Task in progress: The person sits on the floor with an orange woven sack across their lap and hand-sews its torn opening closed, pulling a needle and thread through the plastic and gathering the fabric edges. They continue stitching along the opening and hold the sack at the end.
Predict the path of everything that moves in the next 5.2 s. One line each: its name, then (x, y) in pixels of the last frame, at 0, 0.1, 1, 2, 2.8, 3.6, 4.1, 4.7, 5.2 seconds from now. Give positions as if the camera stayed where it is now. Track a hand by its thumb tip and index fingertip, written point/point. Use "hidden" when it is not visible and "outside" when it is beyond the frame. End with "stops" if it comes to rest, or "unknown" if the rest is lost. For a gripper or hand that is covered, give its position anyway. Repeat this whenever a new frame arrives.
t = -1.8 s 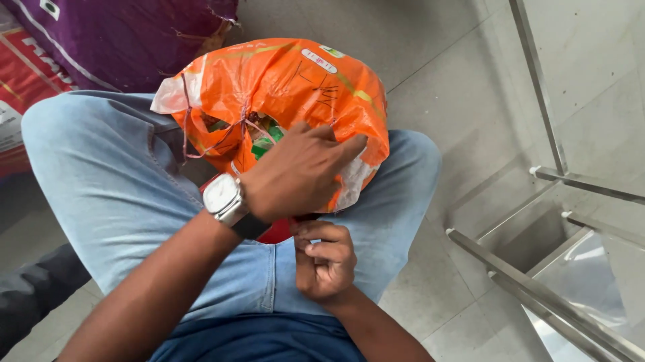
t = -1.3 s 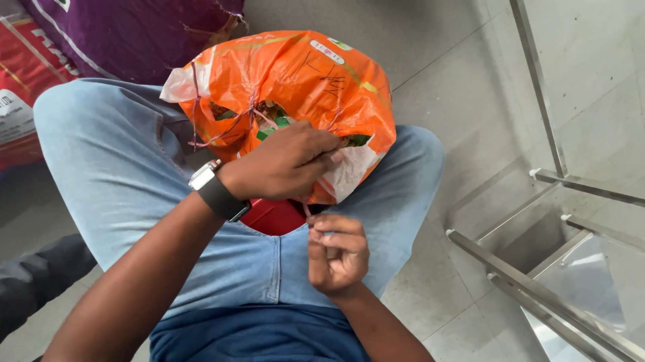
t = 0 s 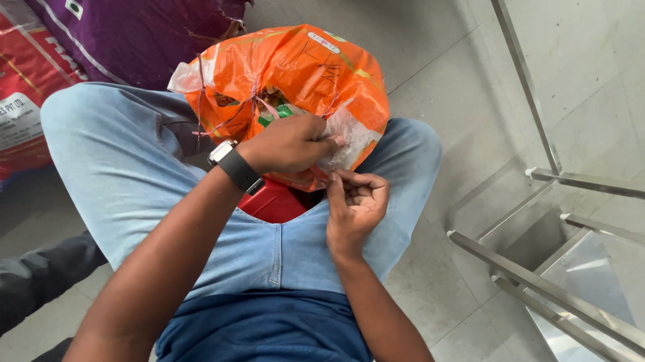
pink plastic string: (272, 111) (272, 112) (268, 110) (269, 112) (325, 163) (277, 105) (288, 113) (289, 111) (279, 105)
left hand: (342, 141)/(316, 150) (342, 142)/(315, 150) (340, 141)/(313, 148) (337, 147)/(319, 150) (329, 150)/(340, 150) (332, 157)/(340, 153) (341, 166)/(339, 146) (344, 163)/(342, 148) (340, 157)/(339, 152)
right hand: (334, 176)/(356, 178) (335, 174)/(356, 176) (329, 169)/(354, 174) (330, 159)/(355, 156) (334, 161)/(350, 163) (331, 161)/(352, 165) (331, 162)/(349, 160) (331, 165)/(349, 163) (329, 160)/(348, 162)

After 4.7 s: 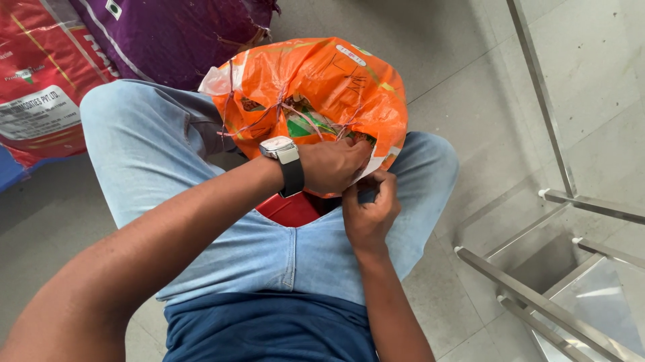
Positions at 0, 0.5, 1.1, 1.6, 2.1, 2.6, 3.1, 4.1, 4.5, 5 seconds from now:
pink plastic string: (311, 124) (304, 118) (305, 118) (306, 120) (304, 119) (312, 120) (310, 119) (325, 135) stops
left hand: (360, 176)/(359, 162) (358, 171)/(356, 165) (348, 168)/(358, 169) (366, 168)/(355, 169) (356, 153)/(340, 154) (366, 148)/(347, 157) (365, 148)/(349, 159) (349, 193)/(343, 189) (340, 190)/(336, 184) (348, 199)/(342, 187)
right hand: (348, 177)/(367, 176) (347, 172)/(365, 175) (347, 175)/(361, 179) (348, 175)/(363, 179) (357, 173)/(362, 173) (357, 175)/(363, 172) (354, 173)/(360, 172) (352, 187)/(361, 191) (345, 190)/(351, 189) (345, 200)/(343, 196)

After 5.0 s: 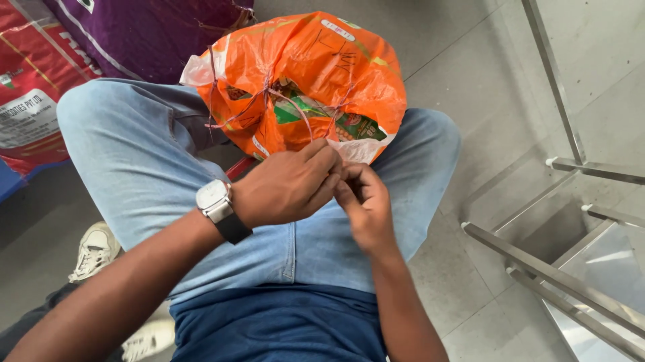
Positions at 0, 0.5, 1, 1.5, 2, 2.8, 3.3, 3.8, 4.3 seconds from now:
orange woven sack: (302, 86) (300, 88) (303, 89) (300, 87) (299, 88) (297, 81) (295, 83) (288, 77) (284, 82)
pink plastic string: (305, 118) (306, 116) (302, 124) (285, 103) (290, 104) (273, 93) (282, 95) (273, 95) (286, 110)
left hand: (337, 184)/(331, 172) (330, 164)/(322, 164) (336, 197)/(333, 185) (353, 153)/(348, 142) (353, 150)/(343, 151) (340, 152)/(349, 149) (340, 154)/(349, 137) (339, 122)/(334, 107) (339, 159)/(342, 148)
right hand: (336, 185)/(335, 181) (337, 166)/(339, 161) (341, 198)/(338, 198) (353, 172)/(353, 172) (350, 167)/(352, 169) (340, 161)/(349, 164) (347, 163)/(355, 160) (362, 135)/(365, 124) (352, 158)/(352, 148)

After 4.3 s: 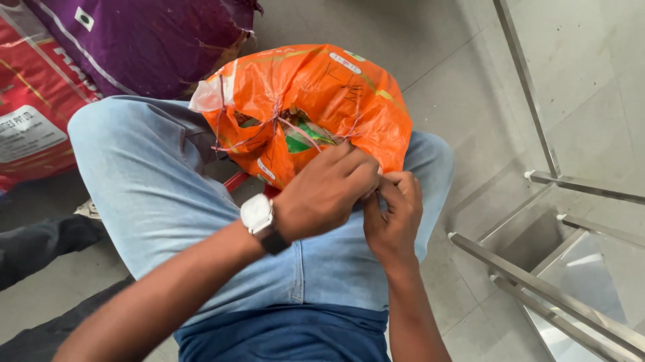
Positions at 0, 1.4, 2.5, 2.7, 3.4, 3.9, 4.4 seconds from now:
orange woven sack: (310, 114) (320, 134) (330, 136) (335, 135) (336, 135) (339, 134) (334, 128)
pink plastic string: (307, 138) (319, 150) (292, 138) (337, 165) (306, 144) (315, 145) (309, 140)
left hand: (362, 193)/(369, 185) (206, 107)/(213, 114) (232, 94)/(239, 99) (313, 137)/(316, 132) (352, 184)/(352, 181) (366, 166)/(397, 146) (358, 160)/(379, 141)
right hand: (369, 187)/(370, 178) (384, 195)/(383, 192) (382, 196)/(378, 193) (383, 196)/(378, 193) (384, 196)/(381, 192) (375, 190)/(374, 185) (379, 188)/(378, 184)

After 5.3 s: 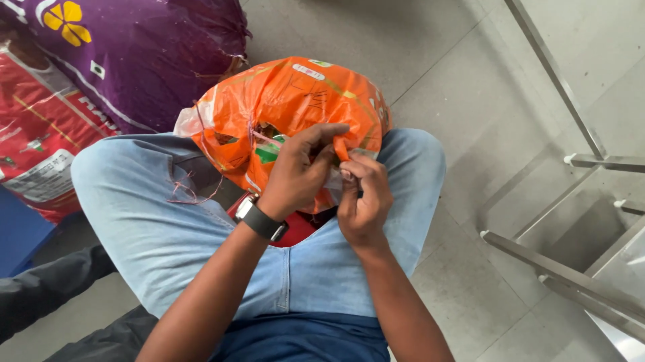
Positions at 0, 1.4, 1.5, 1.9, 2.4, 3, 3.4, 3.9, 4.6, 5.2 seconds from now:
orange woven sack: (292, 125) (282, 124) (280, 129) (277, 131) (279, 130) (282, 133) (280, 129) (286, 132) stops
pink plastic string: (270, 141) (255, 139) (261, 144) (260, 143) (261, 144) (266, 147) (263, 148) (270, 150) stops
left hand: (331, 149)/(342, 128) (315, 181)/(325, 158) (331, 165)/(333, 157) (332, 150)/(331, 153) (332, 145)/(331, 143) (330, 157)/(332, 150) (328, 159)/(324, 146) (328, 158)/(347, 142) (342, 153)/(343, 147) (344, 155)/(340, 150)
right hand: (347, 170)/(345, 165) (349, 171)/(347, 168) (347, 172)/(346, 168) (344, 177)/(339, 173) (346, 177)/(342, 172) (341, 179)/(338, 175) (341, 179)/(338, 175) (343, 186)/(338, 181) stops

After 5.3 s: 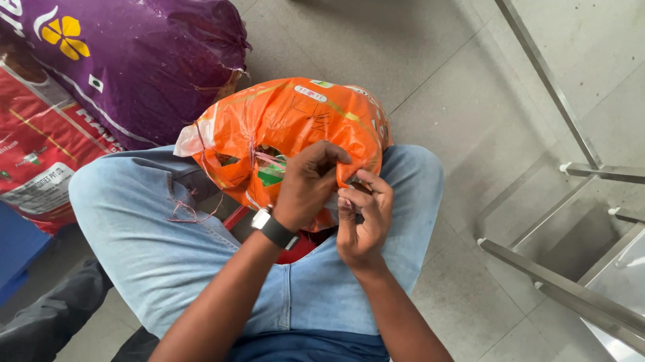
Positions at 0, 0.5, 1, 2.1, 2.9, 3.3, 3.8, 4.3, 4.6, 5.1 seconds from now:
orange woven sack: (289, 141) (292, 138) (292, 131) (299, 130) stops
left hand: (342, 166)/(340, 161) (333, 171)/(337, 165) (340, 167)/(337, 164) (344, 173)/(344, 164) (334, 168)/(336, 157) (333, 165)/(332, 156) (329, 175)/(340, 154) (333, 171)/(341, 157) (349, 166)/(346, 156) (349, 164)/(342, 156)
right hand: (343, 198)/(343, 192) (337, 214)/(340, 205) (361, 165)/(365, 160) (361, 172)/(366, 159) (358, 174)/(363, 161) (352, 171)/(360, 161) (342, 181)/(349, 173) (352, 174)/(364, 164) stops

